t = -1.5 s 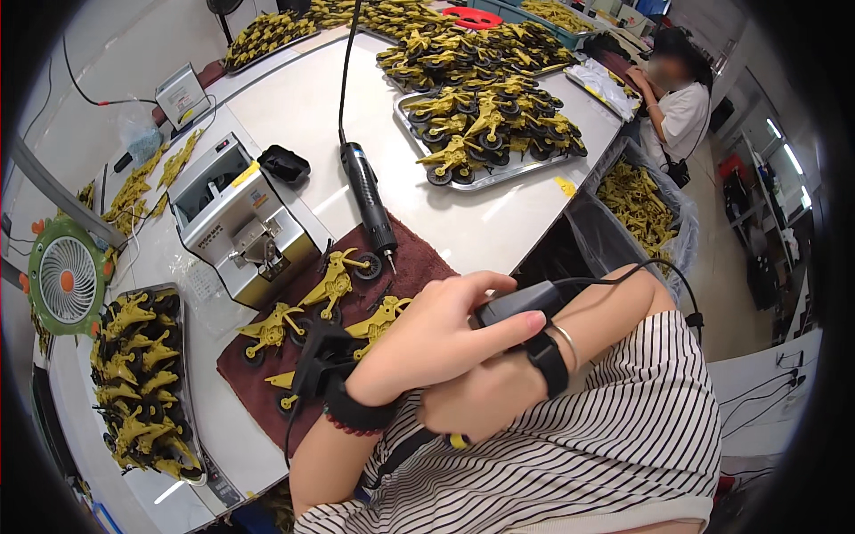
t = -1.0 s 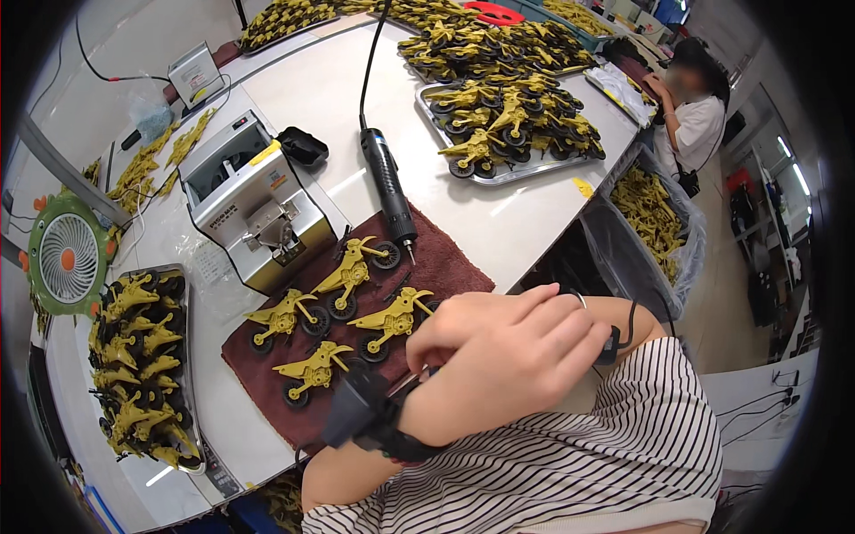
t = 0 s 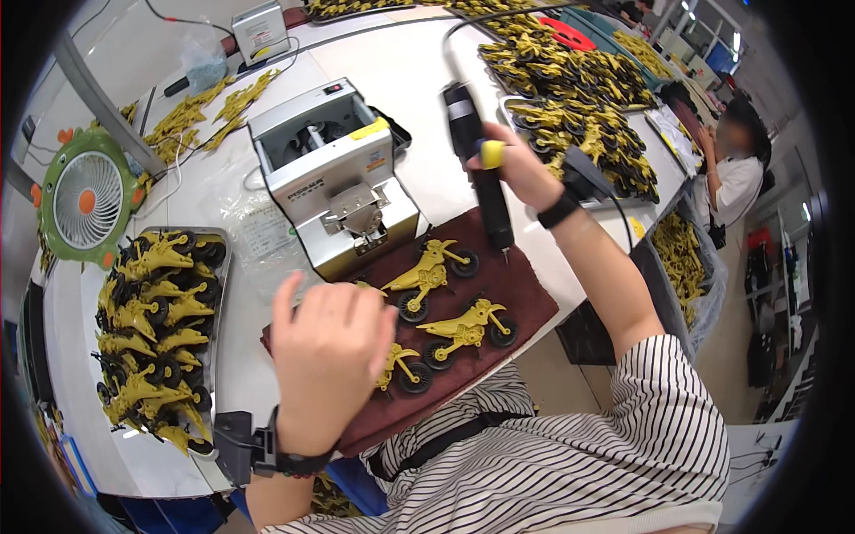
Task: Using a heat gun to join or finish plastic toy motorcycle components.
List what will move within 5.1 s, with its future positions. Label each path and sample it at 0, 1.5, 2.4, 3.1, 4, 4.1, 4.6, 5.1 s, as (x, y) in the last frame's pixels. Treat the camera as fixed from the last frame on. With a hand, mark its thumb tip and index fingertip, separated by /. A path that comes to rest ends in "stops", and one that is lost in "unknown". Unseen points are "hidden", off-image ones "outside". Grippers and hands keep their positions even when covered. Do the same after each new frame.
black corded electric screwdriver: (478, 163) (464, 187) (550, 278) (405, 136) (549, 326) (556, 328) (547, 334) (552, 205)
left hand: (384, 314)/(371, 304) (471, 383)/(468, 375) (460, 350)/(456, 319) (468, 345)/(461, 315) unknown
right hand: (470, 154)/(462, 138) (455, 218)/(474, 157) (514, 305)/(543, 260) (366, 122)/(375, 90) (536, 352)/(565, 310) (547, 356)/(579, 313) (525, 363)/(549, 328) (644, 180)/(647, 129)

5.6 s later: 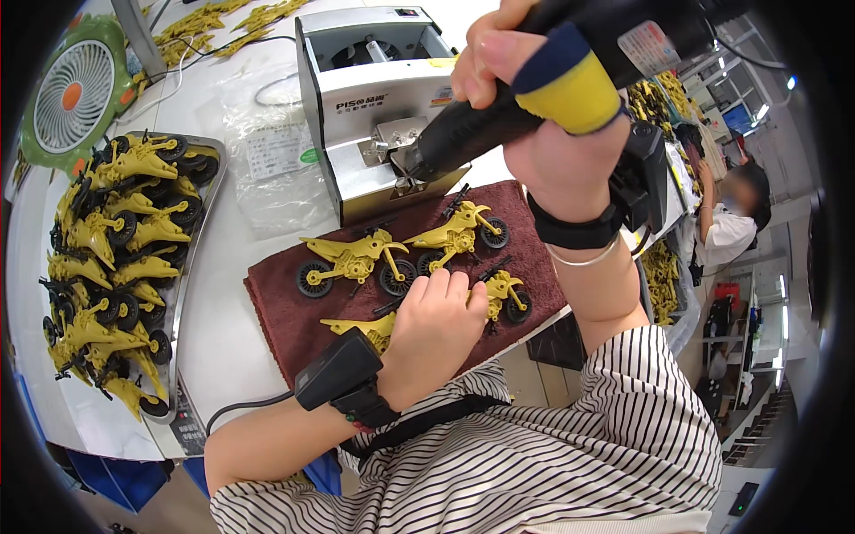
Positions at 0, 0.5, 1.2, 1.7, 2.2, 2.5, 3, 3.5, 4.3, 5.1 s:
black corded electric screwdriver: (554, 77) (662, 306) (627, 293) (555, 79) (649, 229) (631, 349) (585, 343) (607, 297) (567, 227) (564, 250)
left hand: (471, 320)/(473, 287) (470, 323)/(475, 289) (469, 321)/(473, 288) (470, 320)/(473, 286) (481, 334)/(484, 291) (529, 350)/(532, 309) (524, 312)/(521, 275) (518, 327)/(514, 283) stops
right hand: (562, 39)/(507, 32) (674, 329)/(694, 290) (619, 313)/(643, 279) (567, 18)/outside (708, 244)/(713, 198) (644, 406)/(679, 348) (559, 383)/(589, 337) (621, 338)/(654, 278) (565, 232)/(589, 170) (521, 274)/(540, 236)

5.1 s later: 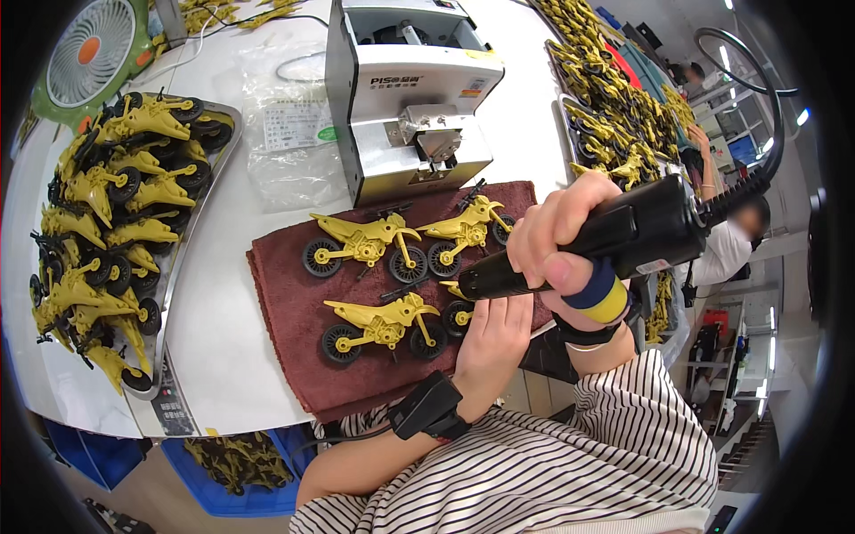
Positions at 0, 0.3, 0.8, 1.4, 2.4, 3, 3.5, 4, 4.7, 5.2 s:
black corded electric screwdriver: (588, 246) (666, 233) (659, 320) (726, 301) (656, 243) (668, 249) (672, 213) (595, 74) (545, 325) (497, 303)
left hand: (513, 325)/(517, 284) (530, 337)/(531, 282) (705, 326)/(649, 192) (644, 264)/(609, 231) (578, 343)/(565, 278) (578, 330)/(562, 273) (402, 358)/(396, 332) (364, 352)/(351, 309) (373, 348)/(362, 309) (377, 347)/(367, 308)
right hand: (545, 266)/(565, 230) (738, 221)/(732, 175) (697, 235)/(678, 194) (725, 318)/(736, 272) (723, 223)/(723, 189) (722, 246)/(731, 199) (714, 199)/(714, 159) (614, 7)/outside (560, 397)/(609, 304) (447, 347)/(498, 269)

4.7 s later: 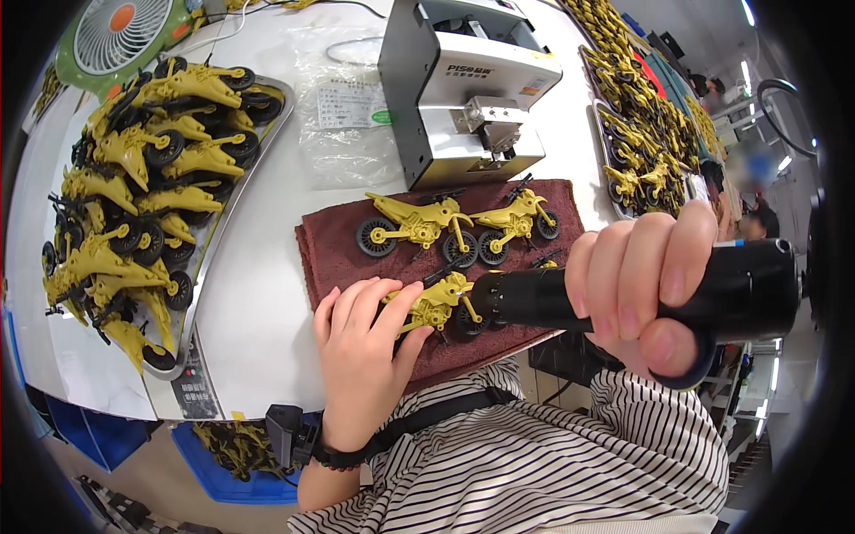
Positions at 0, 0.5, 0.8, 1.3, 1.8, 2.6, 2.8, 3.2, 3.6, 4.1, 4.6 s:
black corded electric screwdriver: (635, 294) (594, 275) (651, 241) (637, 97) (605, 314) (652, 265) (652, 113) (647, 142) (641, 107) (640, 324) (618, 336)
right hand: (648, 353)/(681, 278) (549, 314)/(590, 247) (716, 262)/(726, 207) (656, 62)/(653, 44) (616, 374)/(650, 298) (718, 294)/(733, 231) (713, 84)/(701, 64) (682, 112)/(673, 78) (669, 65)/(654, 64) (657, 371)/(684, 309) (596, 382)/(634, 335)

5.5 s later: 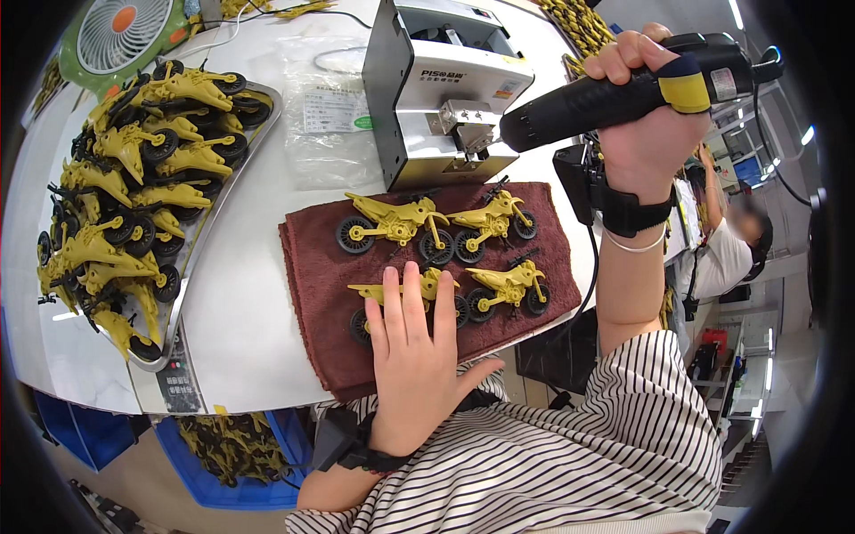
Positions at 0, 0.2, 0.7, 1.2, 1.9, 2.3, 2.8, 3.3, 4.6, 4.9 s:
black corded electric screwdriver: (625, 93) (616, 88) (599, 147) (497, 309) (548, 278) (608, 96) (568, 189) (473, 224) (606, 88) (626, 117)
left hand: (493, 364)/(444, 276) (478, 365)/(465, 283) (469, 365)/(464, 286) (469, 357)/(454, 288) (468, 364)/(459, 289) (469, 365)/(468, 283) (470, 364)/(467, 283) (457, 342)/(462, 293) (482, 317)/(448, 232) (473, 321)/(444, 229)
right hand: (653, 56)/(652, 41) (637, 47)/(635, 34) (646, 124)/(643, 92) (465, 350)/(502, 268) (599, 315)/(637, 241) (629, 53)/(630, 49) (627, 175)/(628, 124) (407, 259)/(421, 189) (614, 57)/(610, 44) (659, 87)/(647, 57)

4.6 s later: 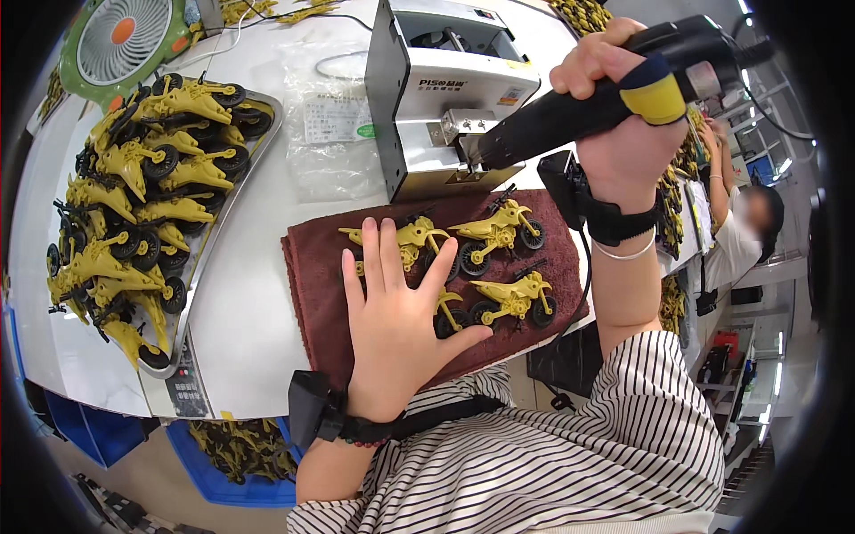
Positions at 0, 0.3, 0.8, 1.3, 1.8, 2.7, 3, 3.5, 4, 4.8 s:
black corded electric screwdriver: (608, 96) (628, 130) (591, 151) (504, 207) (529, 209) (600, 101) (576, 161) (533, 157) (652, 127) (597, 227)
left hand: (483, 328)/(449, 244) (474, 332)/(444, 240) (473, 334)/(445, 242) (472, 331)/(437, 263) (472, 332)/(438, 271) (467, 327)/(449, 241) (467, 329)/(449, 247) (469, 328)/(449, 247) (465, 327)/(451, 242) (464, 330)/(446, 240)
right hand: (616, 62)/(612, 48) (664, 97)/(651, 63) (622, 113)/(618, 82) (445, 230)/(470, 176) (490, 222)/(519, 166) (618, 65)/(608, 51) (566, 159)/(573, 116) (467, 175)/(494, 119) (726, 108)/(712, 77) (599, 238)/(618, 191)

